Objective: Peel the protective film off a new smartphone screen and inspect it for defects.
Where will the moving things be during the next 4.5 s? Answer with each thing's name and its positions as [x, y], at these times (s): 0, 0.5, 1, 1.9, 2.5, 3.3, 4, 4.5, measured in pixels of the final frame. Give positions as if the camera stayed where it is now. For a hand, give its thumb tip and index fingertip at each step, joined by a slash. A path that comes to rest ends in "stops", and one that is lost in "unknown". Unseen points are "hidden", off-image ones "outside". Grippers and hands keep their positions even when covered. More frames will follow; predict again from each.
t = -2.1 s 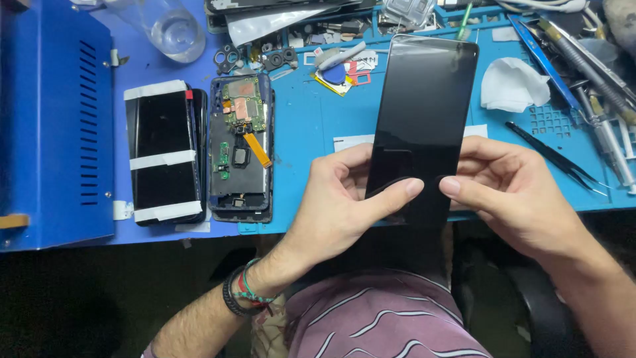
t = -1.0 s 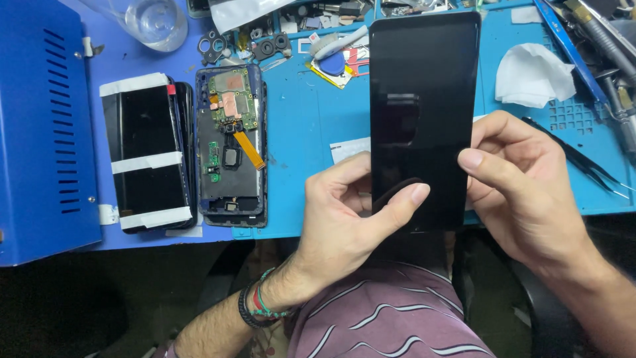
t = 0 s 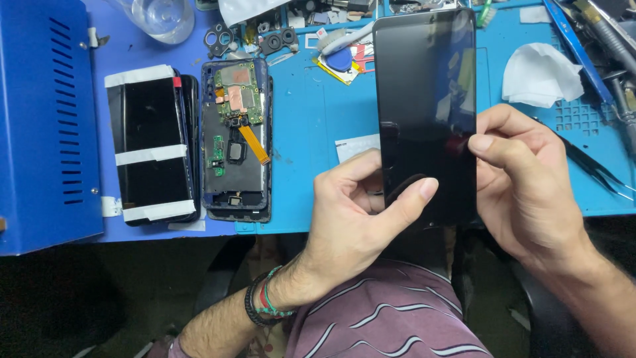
right hand: [471, 144]/[476, 140] [469, 137]/[474, 138] [470, 136]/[478, 136] [465, 139]/[468, 137] [462, 142]/[454, 133] [456, 143]/[441, 127] [449, 144]/[432, 123] [446, 146]/[427, 124]

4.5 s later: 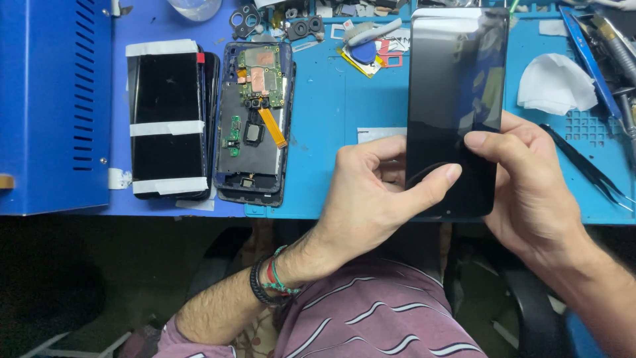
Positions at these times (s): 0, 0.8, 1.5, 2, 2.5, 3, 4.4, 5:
black smartphone screen with clear film: [455, 114] [459, 110] [461, 111] [460, 110] [462, 112] [465, 115] [473, 108] [468, 106]
left hand: [453, 173]/[454, 154] [459, 172]/[458, 161] [459, 171]/[457, 163] [459, 173]/[460, 163] [461, 173]/[458, 169] [463, 178]/[460, 174] [431, 127]/[428, 121] [430, 124]/[430, 121]
right hand: [468, 140]/[448, 120] [464, 137]/[450, 133] [457, 137]/[449, 136] [451, 136]/[446, 126] [450, 134]/[447, 128] [453, 136]/[449, 127] [470, 174]/[481, 159] [465, 172]/[474, 156]

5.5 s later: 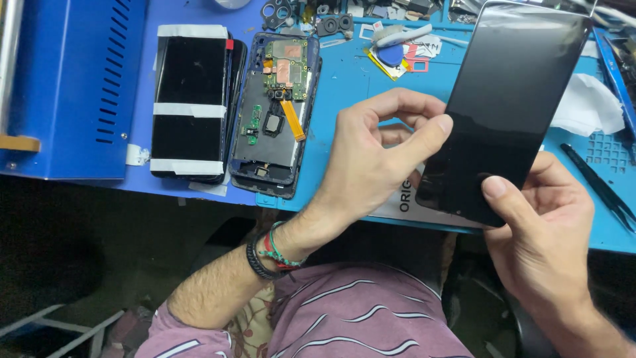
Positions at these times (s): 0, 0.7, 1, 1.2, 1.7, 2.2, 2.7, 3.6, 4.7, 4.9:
left hand: [447, 123]/[447, 120] [441, 122]/[440, 128] [441, 122]/[434, 129] [440, 123]/[432, 131] [444, 119]/[441, 123] [440, 124]/[437, 131] [440, 122]/[436, 124] [446, 115]/[445, 118] [448, 111]/[448, 111] [448, 109]/[448, 109]
right hand: [487, 181]/[500, 161] [488, 180]/[497, 164] [485, 183]/[498, 167] [485, 183]/[497, 170] [489, 183]/[504, 170] [490, 183]/[505, 174] [489, 182]/[502, 167] [490, 176]/[507, 166] [489, 174]/[505, 158] [489, 174]/[505, 157]

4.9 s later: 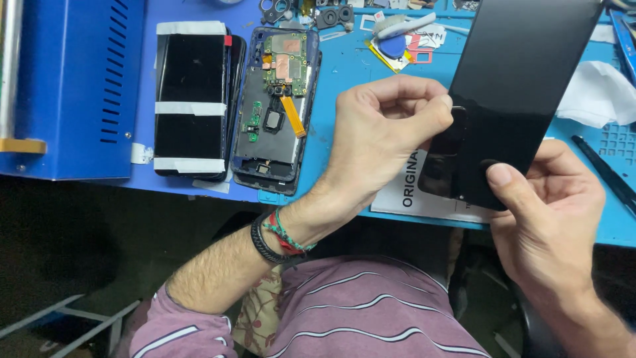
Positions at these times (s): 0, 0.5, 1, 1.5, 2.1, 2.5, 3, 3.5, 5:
left hand: [451, 104]/[451, 104] [455, 102]/[454, 106] [449, 109]/[448, 113] [457, 114]/[454, 112] [455, 109]/[451, 114] [456, 110]/[453, 115] [464, 115]/[428, 138] [462, 115]/[435, 136] [476, 116]/[435, 140]

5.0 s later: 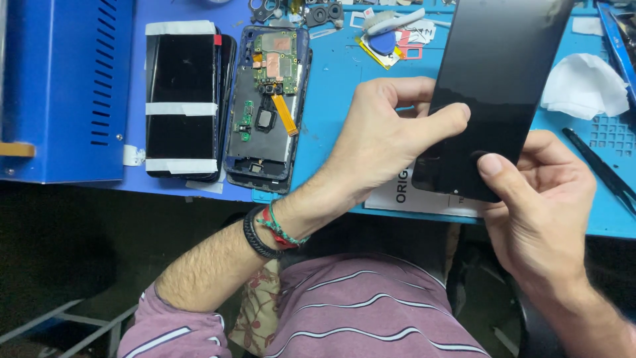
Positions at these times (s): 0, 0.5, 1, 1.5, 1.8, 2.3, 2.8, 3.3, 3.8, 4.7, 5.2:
black smartphone screen with clear film: [487, 92] [487, 91] [487, 90] [489, 89] [490, 88] [487, 88] [486, 88] [483, 89] [474, 95] [459, 104] [464, 103]
left hand: [464, 109]/[424, 133] [469, 109]/[470, 119] [475, 113]/[483, 112] [480, 111]/[485, 112] [479, 109]/[490, 98] [479, 110]/[483, 113] [482, 111]/[484, 117] [483, 113]/[483, 117] [469, 132]/[478, 119] [460, 145]/[465, 127] [465, 147]/[471, 126]
right hand: [483, 161]/[499, 144] [485, 160]/[498, 146] [483, 160]/[496, 145] [482, 161]/[497, 144] [484, 159]/[500, 143] [484, 159]/[497, 145] [479, 158]/[495, 141] [478, 162]/[493, 142] [480, 163]/[490, 148] [484, 128]/[478, 121] [490, 123]/[480, 114]

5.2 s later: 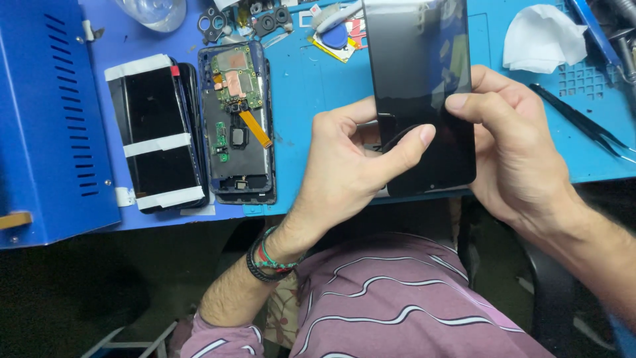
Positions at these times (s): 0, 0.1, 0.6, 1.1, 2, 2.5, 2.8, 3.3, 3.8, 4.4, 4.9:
left hand: [429, 132]/[433, 108] [430, 133]/[433, 107] [428, 132]/[432, 108] [429, 132]/[432, 105] [428, 132]/[433, 106] [424, 133]/[428, 109] [423, 133]/[424, 115] [422, 135]/[426, 117] stops
right hand: [451, 101]/[441, 93] [449, 101]/[447, 99] [452, 97]/[454, 103] [456, 101]/[456, 99] [457, 98]/[460, 92] [457, 97]/[462, 98] [463, 96]/[463, 95] [463, 93]/[470, 96] [462, 93]/[465, 98] stops

